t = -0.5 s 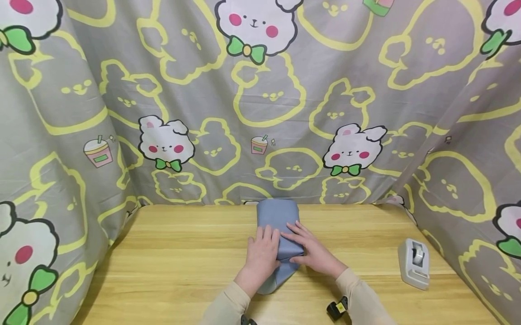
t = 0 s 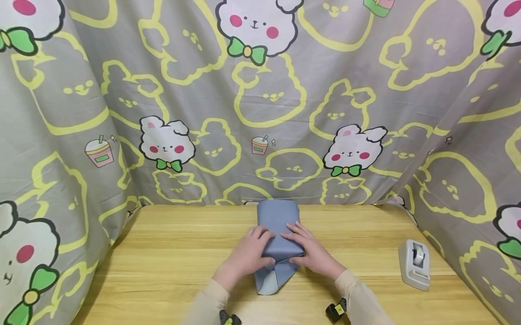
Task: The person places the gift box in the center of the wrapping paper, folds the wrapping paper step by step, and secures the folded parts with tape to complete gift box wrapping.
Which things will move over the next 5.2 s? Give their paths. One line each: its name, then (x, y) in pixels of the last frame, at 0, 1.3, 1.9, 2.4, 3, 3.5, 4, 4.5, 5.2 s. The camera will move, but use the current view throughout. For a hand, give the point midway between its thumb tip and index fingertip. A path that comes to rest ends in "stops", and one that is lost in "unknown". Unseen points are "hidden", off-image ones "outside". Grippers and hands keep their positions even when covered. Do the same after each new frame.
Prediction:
left hand: (275, 248) (261, 262) (261, 271) (260, 284) (258, 263) (265, 271) (267, 271) (269, 271) (276, 253)

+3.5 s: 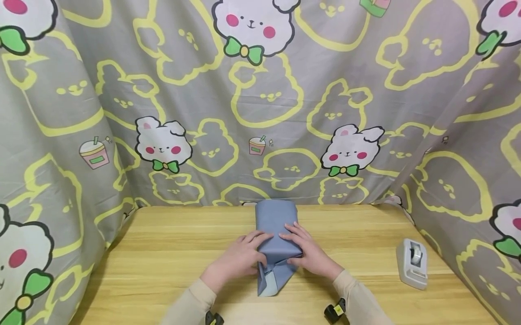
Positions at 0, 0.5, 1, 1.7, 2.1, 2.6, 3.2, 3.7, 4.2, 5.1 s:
left hand: (263, 273) (265, 273) (268, 272) (274, 254) (277, 251) (278, 251) (277, 250) (268, 248) stops

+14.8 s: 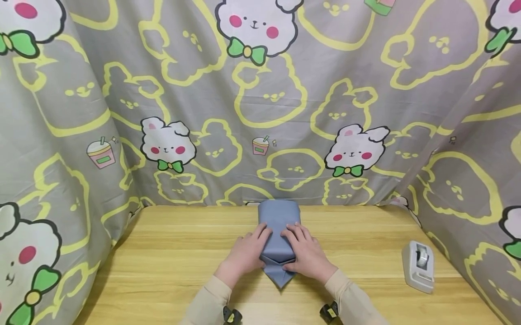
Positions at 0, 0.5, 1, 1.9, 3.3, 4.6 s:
left hand: (268, 248) (268, 249) (271, 263) (278, 262) (274, 254) (275, 253)
right hand: (282, 253) (281, 253) (282, 253) (283, 252) (283, 266) (287, 257)

